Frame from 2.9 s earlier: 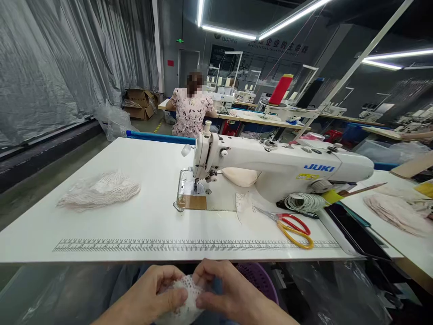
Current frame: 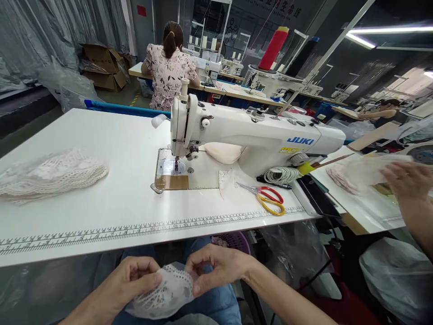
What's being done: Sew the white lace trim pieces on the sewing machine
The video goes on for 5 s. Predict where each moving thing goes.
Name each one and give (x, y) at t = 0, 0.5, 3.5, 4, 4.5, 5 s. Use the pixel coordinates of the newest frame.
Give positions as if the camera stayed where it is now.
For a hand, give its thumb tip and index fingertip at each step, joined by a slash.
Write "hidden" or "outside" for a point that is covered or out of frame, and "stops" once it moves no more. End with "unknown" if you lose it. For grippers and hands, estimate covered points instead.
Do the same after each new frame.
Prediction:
white lace trim piece: (166, 292) (163, 290) (170, 169) (169, 166) (170, 167) (170, 162)
left hand: (168, 271)/(162, 289) (171, 269)/(166, 284) (174, 176)/(175, 179) (174, 173)/(178, 177) (177, 171)/(177, 176) (177, 177)/(179, 170)
right hand: (194, 300)/(188, 288) (167, 294)/(177, 276) unknown

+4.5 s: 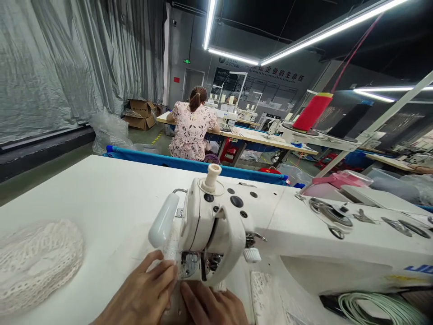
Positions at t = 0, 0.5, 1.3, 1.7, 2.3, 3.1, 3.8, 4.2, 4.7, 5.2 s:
white lace trim piece: (170, 265) (171, 255) (172, 286) (171, 274) (168, 263) (169, 252) (164, 250) (149, 252) outside hidden
left hand: (179, 281)/(178, 288) (178, 281)/(183, 268) (180, 285)/(180, 275) outside/(183, 301) (188, 317)/(189, 288) (181, 287)/(189, 271) (182, 284)/(182, 273) (167, 288)/(171, 286) (153, 281)/(154, 290) unknown

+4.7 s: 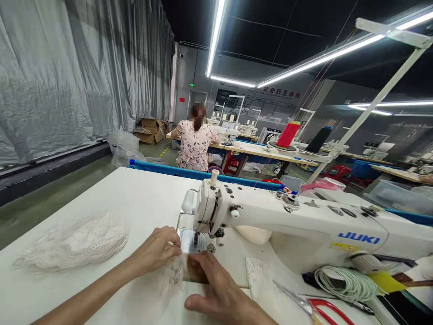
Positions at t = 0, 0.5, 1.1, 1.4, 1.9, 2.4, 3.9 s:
white lace trim piece: (161, 282) outside outside (175, 313) outside outside (177, 256)
left hand: (179, 248)/(180, 254) (172, 320)/(161, 316) outside outside (163, 319)/(183, 283) outside (186, 245)/(191, 254)
right hand: (187, 304)/(187, 259) outside outside outside outside/(192, 300) outside (197, 266)/(194, 266)

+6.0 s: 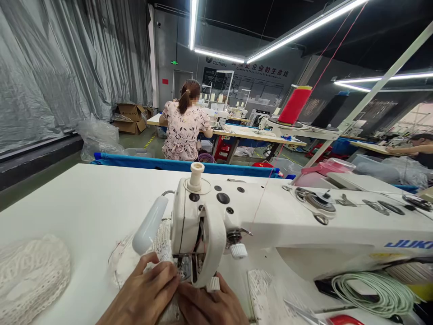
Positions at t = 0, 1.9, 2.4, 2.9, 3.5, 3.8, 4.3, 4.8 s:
white lace trim piece: (149, 262) (178, 298) (204, 316) outside (275, 320) stops
white lace trim piece: (271, 298) (237, 292) (237, 307) (304, 305) outside outside outside outside
red and yellow scissors: (328, 320) outside outside stops
left hand: (169, 280)/(181, 284) outside unknown
right hand: (188, 299)/(179, 297) outside outside outside outside outside outside outside

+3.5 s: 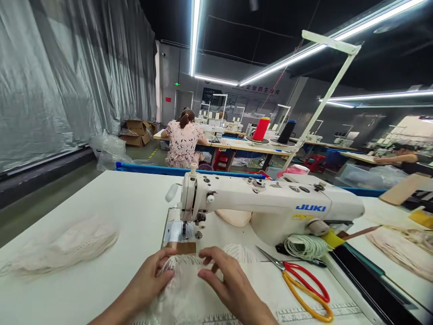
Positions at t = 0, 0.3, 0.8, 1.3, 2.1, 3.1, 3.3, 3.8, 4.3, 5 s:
white lace trim piece: (180, 287) (171, 298) (174, 312) (166, 314) (184, 255) (182, 230) stops
left hand: (181, 271)/(178, 254) (172, 276)/(184, 261) (175, 287)/(180, 282) (174, 295)/(170, 304) (177, 254)/(184, 254) (180, 242)/(185, 246) (181, 253)/(180, 259) (174, 239)/(181, 248) (174, 251)/(177, 259) (178, 250)/(182, 255)
right hand: (201, 276)/(198, 259) (179, 278)/(175, 258) (184, 289)/(191, 289) (185, 289)/(189, 291) (195, 246)/(195, 247) (188, 247)/(189, 244) (192, 247)/(190, 256) (188, 250)/(188, 253) (194, 247)/(187, 248) (193, 247)/(188, 256)

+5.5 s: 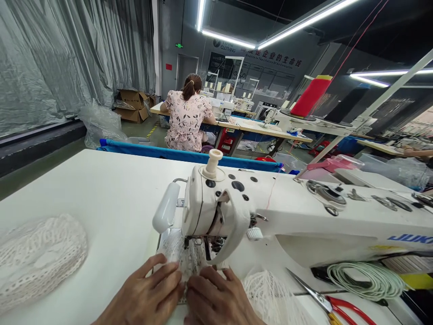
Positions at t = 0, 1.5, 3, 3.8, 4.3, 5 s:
white lace trim piece: (184, 262) (179, 241) outside (155, 311) (160, 298) (162, 298)
left hand: (178, 287)/(185, 288) (172, 262)/(182, 252) unknown
right hand: (190, 303)/(192, 296) (192, 307)/(192, 260) outside (191, 317)/(182, 307) (191, 294)/(184, 295) (192, 293)/(185, 294)

